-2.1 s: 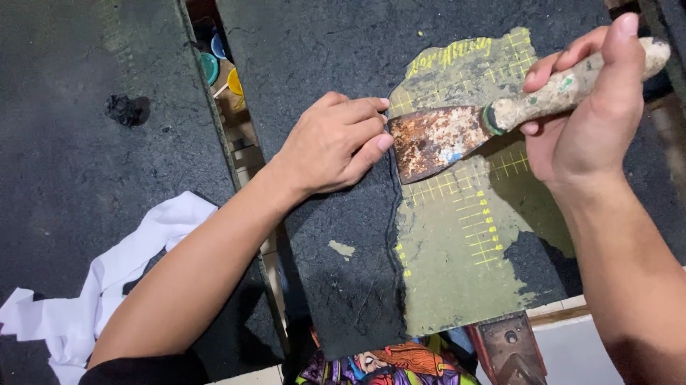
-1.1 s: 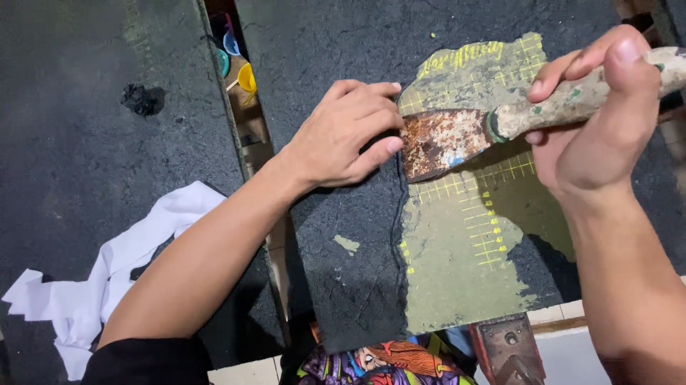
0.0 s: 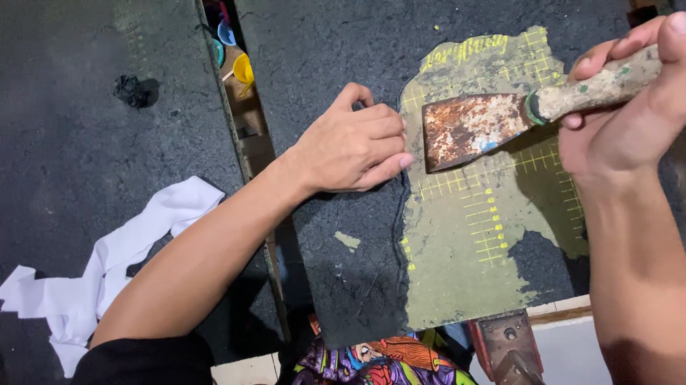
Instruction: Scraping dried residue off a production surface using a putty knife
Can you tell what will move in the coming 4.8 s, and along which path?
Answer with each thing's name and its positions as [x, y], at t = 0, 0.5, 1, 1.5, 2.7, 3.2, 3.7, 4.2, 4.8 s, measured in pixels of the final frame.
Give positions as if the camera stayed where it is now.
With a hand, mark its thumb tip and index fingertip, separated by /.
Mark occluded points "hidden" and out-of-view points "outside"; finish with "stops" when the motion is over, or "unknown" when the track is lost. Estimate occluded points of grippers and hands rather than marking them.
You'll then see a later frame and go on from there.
rusty putty knife: [533, 108] [527, 106] [518, 105] [507, 108] [506, 114] [502, 119] stops
left hand: [413, 159]/[391, 154] [412, 156]/[382, 157] [409, 168]/[386, 160] [406, 161]/[382, 157] [406, 174]/[384, 164] [405, 171]/[383, 165] [404, 167]/[385, 164] [401, 168]/[384, 163] [393, 148]/[402, 142]
right hand: [677, 24]/[627, 52] [665, 32]/[622, 54] [646, 35]/[612, 53] [616, 46]/[600, 55] [612, 54]/[595, 63] [618, 53]/[589, 70] [607, 49]/[594, 59] [596, 45]/[583, 58] [612, 54]/[583, 68]

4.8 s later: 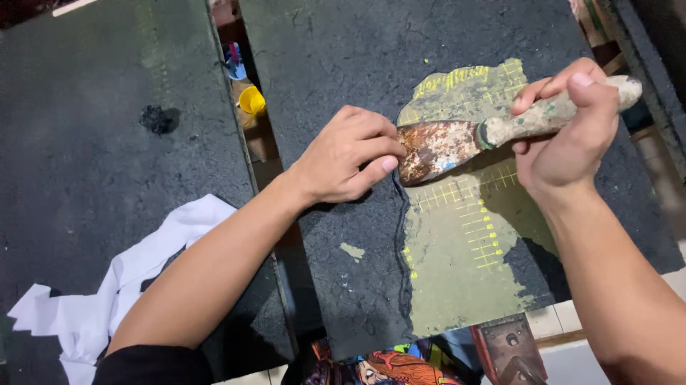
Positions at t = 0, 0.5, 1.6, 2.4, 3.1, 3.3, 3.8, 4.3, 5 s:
rusty putty knife: [485, 135] [533, 115] [515, 116] [516, 117] [518, 123] [526, 112] [503, 124] [497, 161] [482, 150]
left hand: [393, 161]/[401, 158] [401, 153]/[407, 139] [399, 196]/[414, 184] [403, 189]/[403, 190] [401, 205]/[396, 192] [397, 197]/[419, 172] [393, 179]/[397, 175] [390, 171]/[409, 149] [398, 153]/[378, 149]
right hand: [576, 80]/[555, 91] [672, 59]/[617, 74] [623, 54]/[587, 73] [626, 52]/[591, 71] [683, 56]/[591, 77] outside/[609, 62] [595, 46]/[595, 62] [534, 180]/[539, 141] [502, 165]/[500, 137]

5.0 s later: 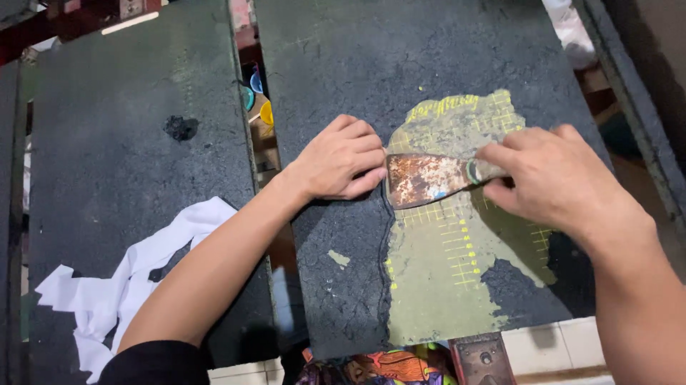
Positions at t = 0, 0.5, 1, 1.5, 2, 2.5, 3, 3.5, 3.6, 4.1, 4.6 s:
rusty putty knife: [472, 172] [487, 161] [468, 144] [474, 147] [467, 144] [463, 146] [458, 151] [457, 153] [456, 154] [474, 150] [460, 144]
left hand: [388, 170]/[371, 165] [378, 160]/[376, 154] [378, 151]/[389, 143] [381, 144]/[371, 142] [380, 141]/[369, 141] [379, 141]/[368, 142] [378, 140]/[368, 143] [377, 141]/[372, 143] [376, 141]/[377, 141] [377, 145]/[376, 146] [377, 140]/[367, 145]
right hand: [489, 188]/[489, 161] [490, 152]/[540, 157] [493, 115]/[516, 125] [499, 117]/[518, 127] [493, 111]/[516, 125] [488, 113]/[515, 131] [484, 120]/[505, 135] [482, 122]/[502, 140] [481, 123]/[503, 141] [497, 119]/[516, 126] [489, 112]/[508, 124]

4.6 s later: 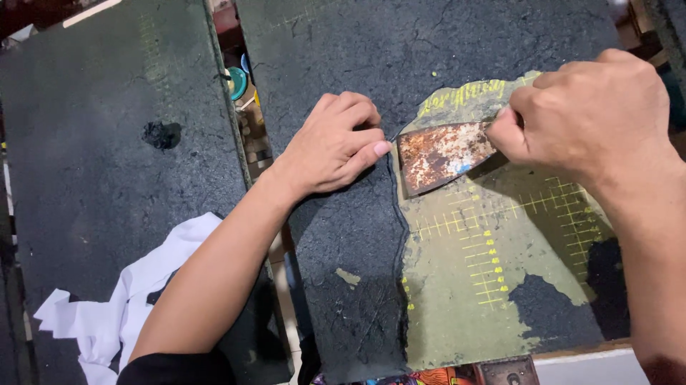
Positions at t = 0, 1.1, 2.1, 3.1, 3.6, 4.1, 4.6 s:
rusty putty knife: [482, 139] [475, 148] [483, 140] [497, 145] [490, 142] [490, 137] [482, 138]
left hand: [386, 147]/[375, 148] [382, 146]/[373, 149] [376, 139]/[373, 145] [376, 153]/[388, 147] [371, 149]/[382, 147] stops
right hand: [518, 101]/[540, 114] [500, 110]/[540, 129] [509, 103]/[541, 116] [529, 113]/[549, 124] [514, 111]/[543, 121] [509, 105]/[545, 128] [500, 105]/[532, 116]

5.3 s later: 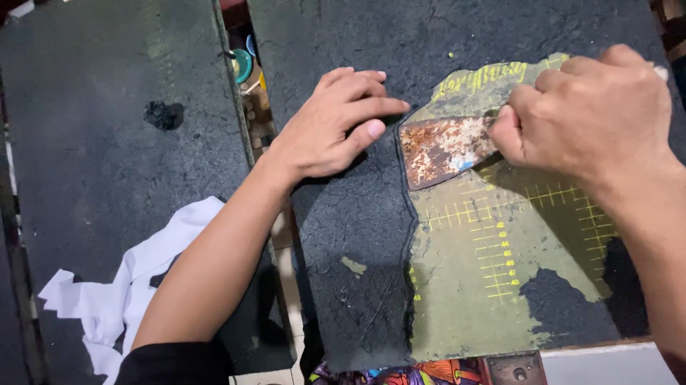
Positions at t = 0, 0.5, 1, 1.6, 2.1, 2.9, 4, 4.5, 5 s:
rusty putty knife: [485, 135] [485, 136] [481, 138] [495, 133] [516, 135] [508, 146] [481, 153] [489, 158] [513, 144]
left hand: [379, 124]/[405, 110] [390, 139]/[415, 131] [389, 134]/[415, 130] [384, 119]/[405, 97] [386, 223]/[424, 171] [380, 198]/[397, 177] [377, 190]/[387, 177] stops
right hand: [517, 97]/[543, 116] [516, 98]/[536, 116] [512, 104]/[532, 121] [529, 109]/[558, 139] [551, 98]/[576, 114] [535, 111]/[568, 138] [504, 111]/[545, 137] [509, 110]/[554, 138] [513, 115]/[559, 123]

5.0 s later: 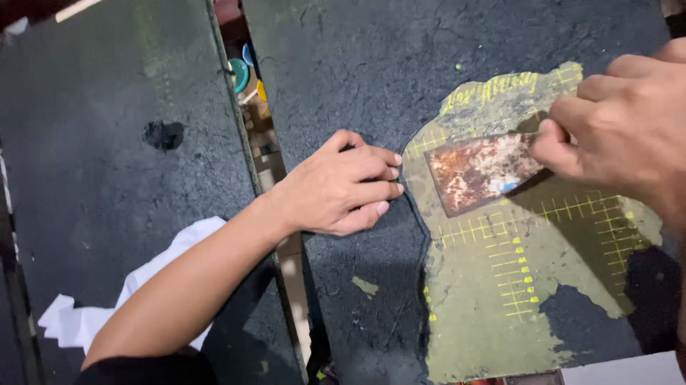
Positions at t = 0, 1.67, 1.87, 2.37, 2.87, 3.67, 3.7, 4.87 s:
rusty putty knife: [525, 156] [559, 143] [543, 168] [530, 161] [565, 175] [543, 199] [537, 201] [514, 218]
left hand: [386, 204]/[397, 193] [403, 252]/[423, 209] [404, 243]/[419, 210] [399, 239]/[409, 216] [401, 262]/[437, 230] [415, 303]/[427, 264] [416, 302]/[427, 265] [415, 297]/[417, 263]
right hand: [525, 127]/[572, 134] [577, 116]/[616, 136] [557, 136]/[588, 146] [560, 135]/[593, 151] [589, 144]/[639, 166] [565, 162]/[606, 176] [561, 163]/[601, 176] [549, 196]/[579, 222]

